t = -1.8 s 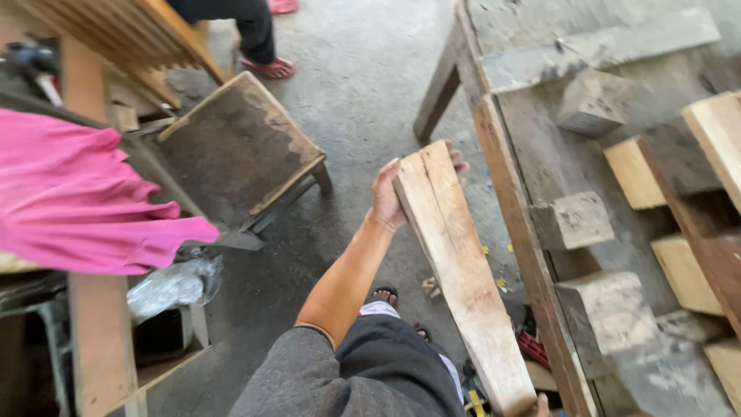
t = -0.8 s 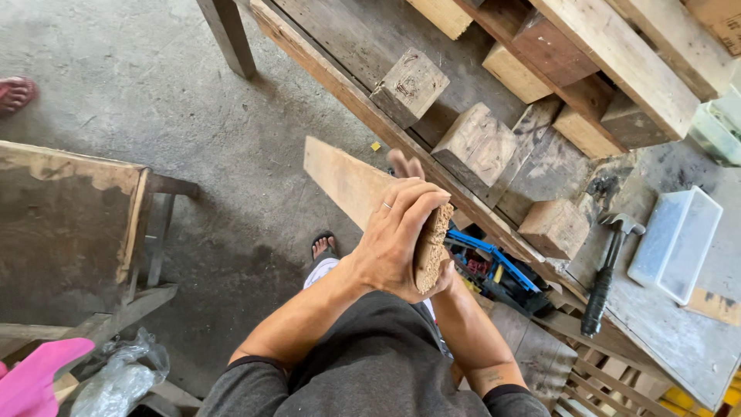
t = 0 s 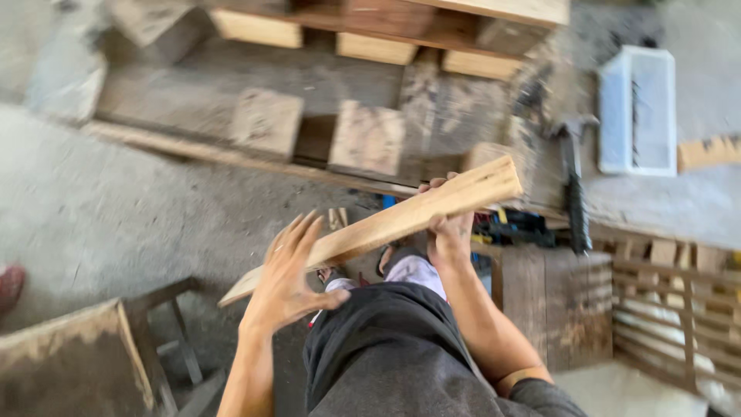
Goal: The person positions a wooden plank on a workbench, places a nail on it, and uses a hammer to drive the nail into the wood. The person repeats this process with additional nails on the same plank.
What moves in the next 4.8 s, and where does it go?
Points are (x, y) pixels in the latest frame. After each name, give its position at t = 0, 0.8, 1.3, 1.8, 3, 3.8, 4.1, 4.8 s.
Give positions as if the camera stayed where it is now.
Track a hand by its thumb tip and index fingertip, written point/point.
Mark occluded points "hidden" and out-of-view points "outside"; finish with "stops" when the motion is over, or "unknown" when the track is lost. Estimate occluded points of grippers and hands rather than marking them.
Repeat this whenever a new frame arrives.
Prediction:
long wooden plank with cracked end: (376, 229) (364, 157) (380, 158) (387, 165) (392, 163) (328, 142) (378, 151) (378, 151)
left hand: (345, 293)/(320, 219) (368, 155)/(358, 128) (337, 179)/(334, 112) (302, 176)/(219, 149) (253, 162)/(204, 125) (166, 108)/(155, 90) (184, 118)/(174, 101) (189, 139)/(172, 126)
right hand: (426, 219)/(442, 180) (504, 218)/(539, 176) (512, 208)/(534, 169) (508, 210)/(541, 171) (516, 205)/(548, 182) (560, 185)/(559, 187) (556, 190)/(563, 185) (569, 201)/(571, 184)

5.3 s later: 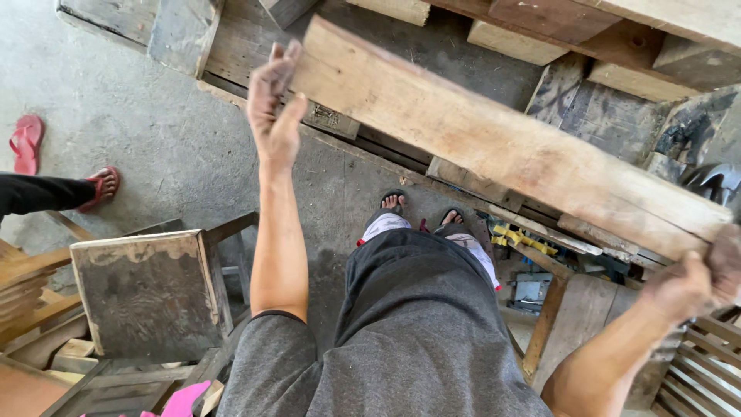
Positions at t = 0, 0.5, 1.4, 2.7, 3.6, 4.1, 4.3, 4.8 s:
long wooden plank with cracked end: (504, 141) (457, 152) (500, 167) (509, 176) (515, 177) (517, 179) (517, 177) (525, 176)
left hand: (303, 98)/(297, 69) (307, 108)/(300, 94) (547, 244)/(602, 182) (552, 247)/(608, 192) (558, 244)/(618, 194) (555, 248)/(612, 191) (552, 246)/(612, 190) (600, 235)/(624, 180)
right hand: (683, 257)/(715, 236) (622, 241)/(645, 235) (579, 248)/(603, 234) (583, 254)/(604, 241) (598, 251)/(617, 240) (595, 252)/(617, 240) (597, 256)/(620, 239) (640, 263)/(649, 246)

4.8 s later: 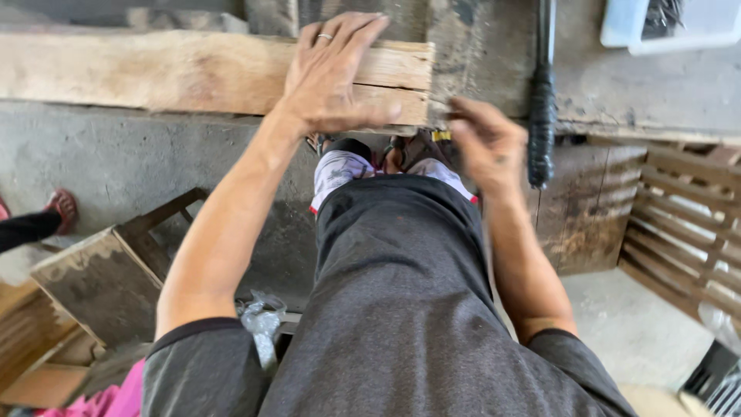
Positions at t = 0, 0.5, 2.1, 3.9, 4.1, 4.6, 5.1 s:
long wooden plank with cracked end: (203, 72) (186, 68) (196, 80) (228, 74) (220, 69) (215, 72) (214, 72)
steel nail: hidden hidden (553, 34) (389, 32) (392, 28) (393, 31) (380, 56)
left hand: (385, 106)/(377, 20) (388, 121)/(384, 33) (413, 95)/(425, 52) (387, 36)/(380, 28) (382, 38)/(378, 31) (387, 42)/(375, 40) (385, 66)/(381, 56)
right hand: (457, 123)/(459, 97) (642, 23)/outside (565, 46)/(555, 47) (418, 129)/(452, 30) (412, 131)/(444, 30) (415, 130)/(443, 35) (537, 88)/(582, 50)

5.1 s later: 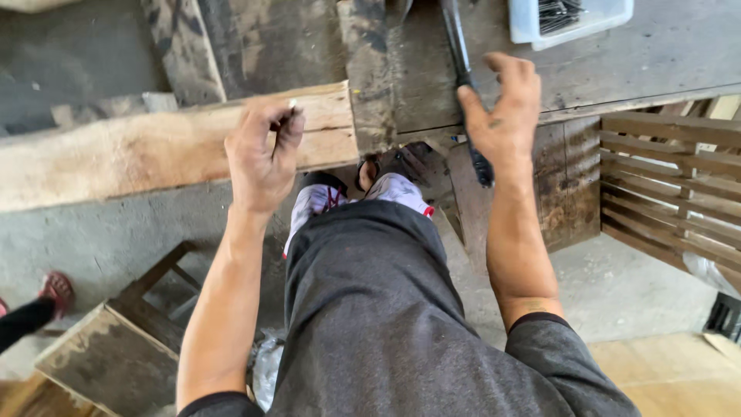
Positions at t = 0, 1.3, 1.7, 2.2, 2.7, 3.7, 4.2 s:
long wooden plank with cracked end: (162, 151) (162, 151) (162, 151) (162, 151) (162, 151) (145, 146) (143, 148)
claw hammer with black grip: (465, 81) (405, 224) (426, 239) (383, 243) (396, 247) (401, 239) (446, 234)
steel nail: (291, 108) (314, 136) (324, 145) (329, 149) hidden hidden hidden
left hand: (298, 114)/(290, 108) (328, 140)/(318, 135) (330, 149)/(327, 142) (334, 149)/(341, 139) (335, 159)/(332, 116) (306, 174)/(275, 77) (309, 171)/(278, 75)
right hand: (456, 96)/(484, 56) (411, 215)/(395, 209) (427, 241)/(417, 226) (386, 261)/(399, 234) (391, 250)/(402, 228) (406, 259)/(415, 230) (455, 256)/(455, 240)

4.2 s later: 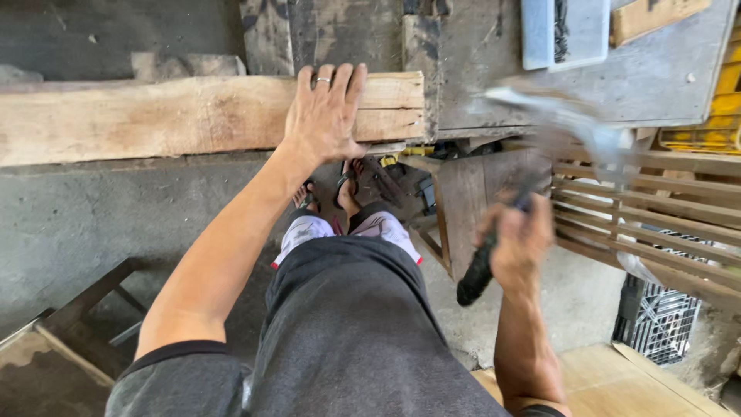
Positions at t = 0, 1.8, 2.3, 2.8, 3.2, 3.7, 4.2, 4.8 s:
long wooden plank with cracked end: (203, 116) (195, 117) (197, 123) (257, 112) (257, 112) (257, 112) (166, 114) (115, 88)
claw hammer with black grip: (521, 197) (454, 199) (451, 183) (495, 68) stops
weathered wooden block: (17, 75) (17, 75) (17, 75) (17, 75) (17, 75) (17, 75) (17, 75) (39, 113)
left hand: (363, 157)/(357, 64) (366, 155)/(361, 62) (361, 151)/(353, 62) (389, 147)/(384, 105) (609, 324)/(621, 301) (523, 254)/(530, 257) (13, 170)/outside (41, 142)/outside
right hand: (523, 218)/(520, 206) (467, 223)/(478, 218) (445, 183)/(452, 192) (524, 64)/(529, 52) outside outside (317, 104)/(318, 48) (256, 137)/(255, 36)

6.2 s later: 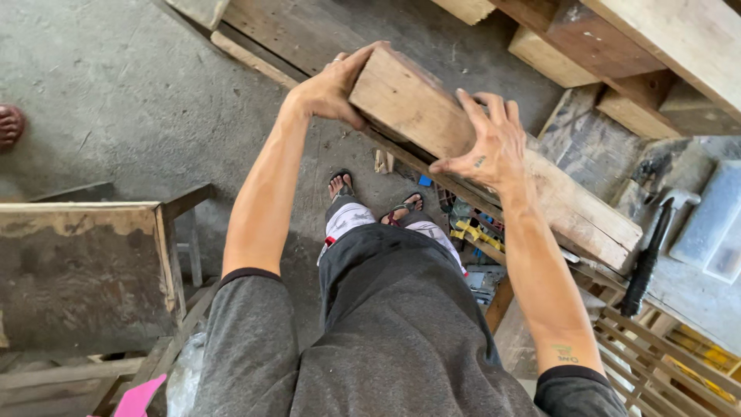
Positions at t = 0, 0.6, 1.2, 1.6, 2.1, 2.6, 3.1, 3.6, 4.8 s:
long wooden plank with cracked end: (492, 156) (480, 150) (478, 152) (476, 154) (462, 138) (441, 129) (441, 114) (417, 108) (437, 116)
weathered wooden block: (376, 75) (370, 70) (378, 67) (379, 69) (369, 64) (377, 61) (376, 65) (386, 63) (380, 66)
left hand: (359, 130)/(381, 41) (360, 122)/(381, 29) (368, 123)/(386, 29) (368, 125)/(392, 31) (387, 107)/(355, 64) (392, 97)/(371, 74) (391, 97)/(374, 75) (388, 115)/(373, 76) (390, 120)/(374, 74)
right hand: (431, 172)/(462, 95) (440, 161)/(465, 95) (442, 163)/(468, 95) (444, 164)/(468, 97) (445, 161)/(473, 91) (429, 149)/(444, 49) (425, 141)/(446, 50) (434, 136)/(448, 45) (424, 141)/(446, 54)

